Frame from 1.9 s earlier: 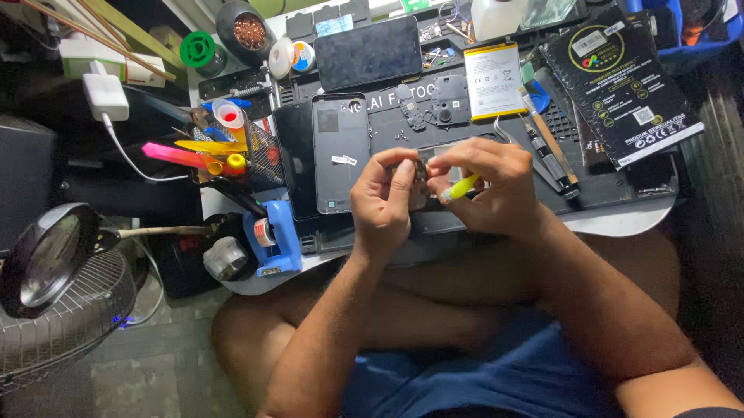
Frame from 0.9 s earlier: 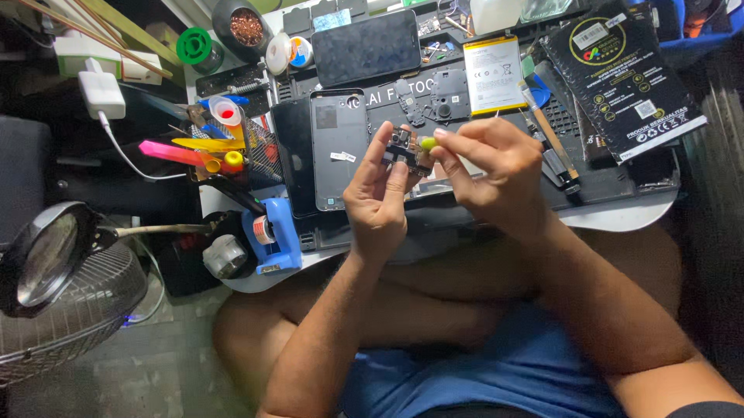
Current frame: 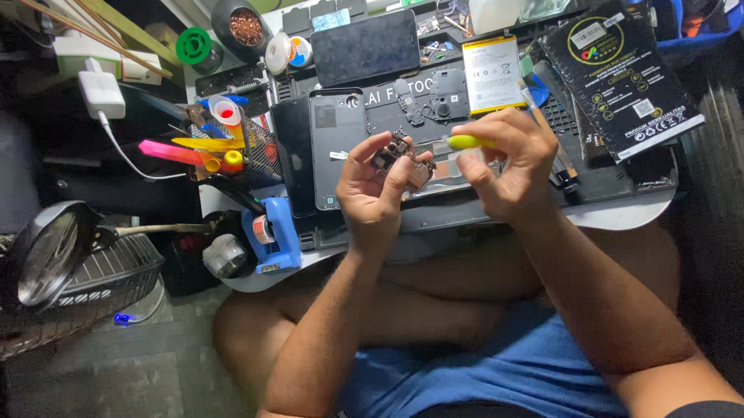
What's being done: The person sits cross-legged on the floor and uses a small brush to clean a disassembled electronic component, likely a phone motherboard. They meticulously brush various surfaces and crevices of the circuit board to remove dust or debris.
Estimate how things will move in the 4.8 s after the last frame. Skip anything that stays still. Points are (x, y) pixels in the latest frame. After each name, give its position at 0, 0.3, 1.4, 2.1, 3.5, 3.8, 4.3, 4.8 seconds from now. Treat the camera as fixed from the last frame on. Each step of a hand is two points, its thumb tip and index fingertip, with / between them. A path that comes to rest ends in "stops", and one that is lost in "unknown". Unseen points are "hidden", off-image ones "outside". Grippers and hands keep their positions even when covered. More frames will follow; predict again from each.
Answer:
small yellow-green brush: (467, 142) (458, 149) (449, 155) (449, 156) (451, 144) (434, 145) (447, 155) (441, 149)
left hand: (404, 160)/(389, 132) (410, 161)/(393, 136) (408, 163)/(393, 136) (406, 164)/(395, 138) (404, 164)/(379, 125) stops
right hand: (459, 153)/(452, 129) (445, 163)/(441, 139) (438, 166)/(437, 145) (439, 168)/(435, 146) (451, 150)/(440, 125) (435, 141)/(433, 134) (442, 151)/(441, 142) (450, 144)/(436, 129)

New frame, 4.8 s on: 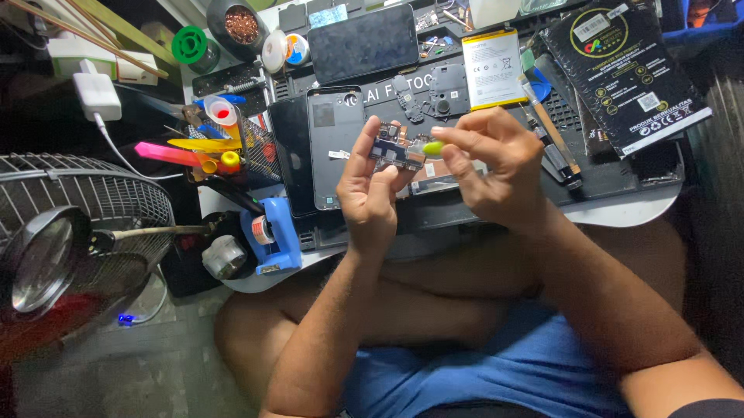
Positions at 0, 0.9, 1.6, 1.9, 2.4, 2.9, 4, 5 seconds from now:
small phone motherboard: (399, 149) (402, 146) (407, 143) (413, 145) (411, 152) (411, 153) (414, 166) (413, 172)
small yellow-green brush: (438, 147) (443, 152) (427, 161) (436, 168) (446, 156) (449, 166) (455, 169) (481, 202)
left hand: (393, 165)/(374, 123) (395, 167)/(377, 124) (401, 174)/(384, 124) (406, 169)/(385, 119) (416, 163)/(385, 128) (420, 161)/(402, 137) (430, 166)/(427, 158) (421, 173)/(403, 177)
right hand: (447, 143)/(433, 128) (435, 167)/(431, 144) (416, 178)/(413, 151) (430, 163)/(419, 158) (426, 159)/(427, 124) (432, 159)/(428, 128) (436, 158)/(429, 153) (433, 166)/(434, 164)

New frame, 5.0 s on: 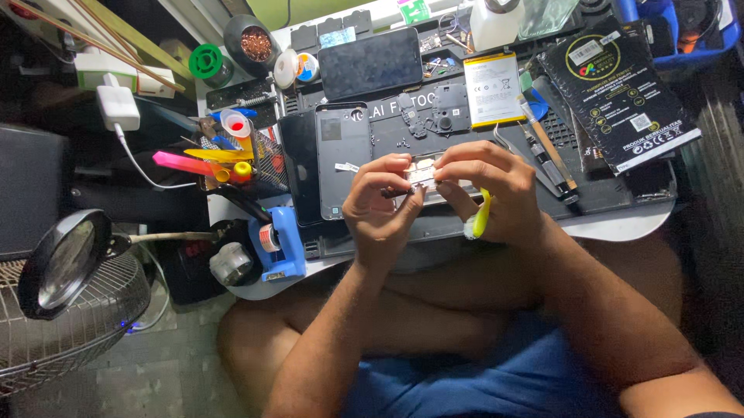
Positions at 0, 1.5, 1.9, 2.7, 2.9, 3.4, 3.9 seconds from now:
small phone motherboard: (416, 186) (406, 165) (404, 166) (412, 164) (412, 164) (404, 161) (420, 171)
small yellow-green brush: (481, 215) (476, 213) (472, 218) (468, 218) (467, 219) (469, 216) (480, 188)
left hand: (425, 187)/(407, 190) (434, 195)/(381, 143) (432, 197)/(381, 140) (429, 192)/(394, 134) (428, 192)/(396, 135) (428, 181)/(391, 132) (424, 179)/(412, 151)
right hand: (436, 180)/(437, 178) (429, 192)/(429, 162) (424, 192)/(413, 174) (421, 203)/(413, 172) (420, 202)/(413, 171) (425, 192)/(416, 169) (442, 159)/(442, 141)

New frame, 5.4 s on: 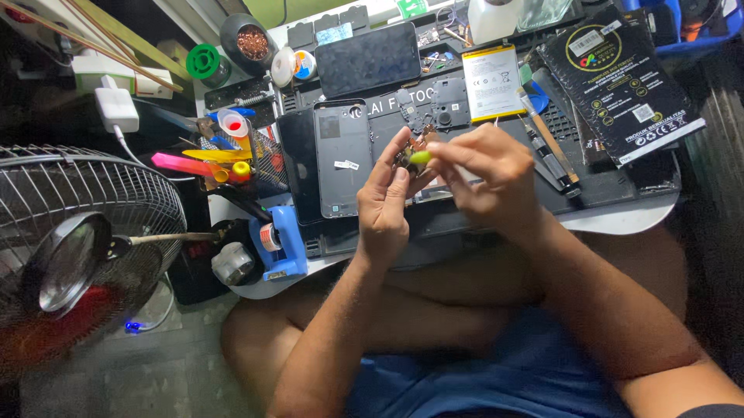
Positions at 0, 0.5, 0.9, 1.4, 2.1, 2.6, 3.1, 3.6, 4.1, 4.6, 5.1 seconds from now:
small yellow-green brush: (427, 157) (422, 163) (419, 172) (434, 149) (431, 154) (433, 150) (420, 174) (428, 156) (430, 156) (426, 164) (424, 167)
right hand: (432, 164)/(422, 154) (434, 158)/(426, 150) (424, 172)/(416, 165) (436, 153)/(433, 142) (433, 160)/(426, 152) (436, 152)/(437, 138) (427, 170)/(419, 161) (431, 164)/(422, 152) (432, 155)/(431, 144) (429, 163)/(428, 151) (424, 170)/(423, 157)

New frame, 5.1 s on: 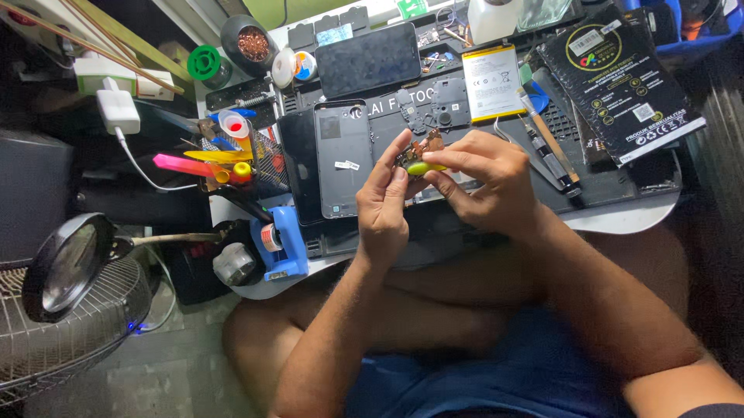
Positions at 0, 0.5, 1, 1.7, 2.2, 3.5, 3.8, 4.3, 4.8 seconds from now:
small yellow-green brush: (424, 167) (429, 159) (425, 165) (426, 167) (431, 157) (431, 155) (431, 160) (436, 150) (428, 163)
right hand: (424, 171)/(423, 157) (427, 165)/(427, 150) (430, 166)/(426, 151) (430, 165)/(426, 153) (430, 162)/(426, 150) (430, 163)/(427, 149) (429, 164)/(425, 151) (435, 154)/(434, 140) (427, 166)/(423, 154)

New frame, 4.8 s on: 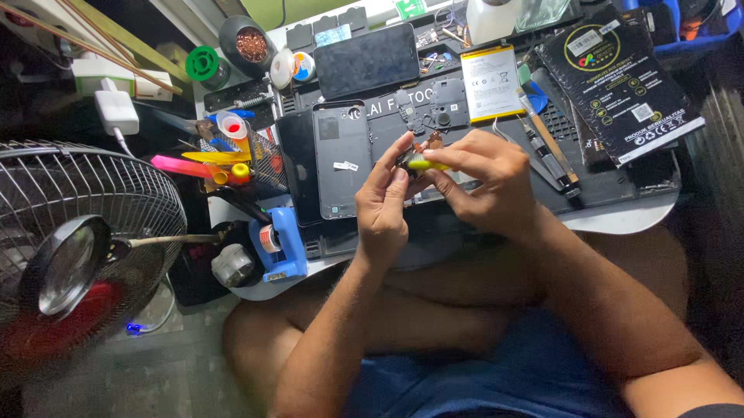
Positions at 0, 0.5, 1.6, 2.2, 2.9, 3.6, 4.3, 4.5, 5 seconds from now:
small yellow-green brush: (427, 164) (434, 150) (430, 161) (430, 161) (431, 162) (426, 167) (435, 151) (430, 158) (429, 161)

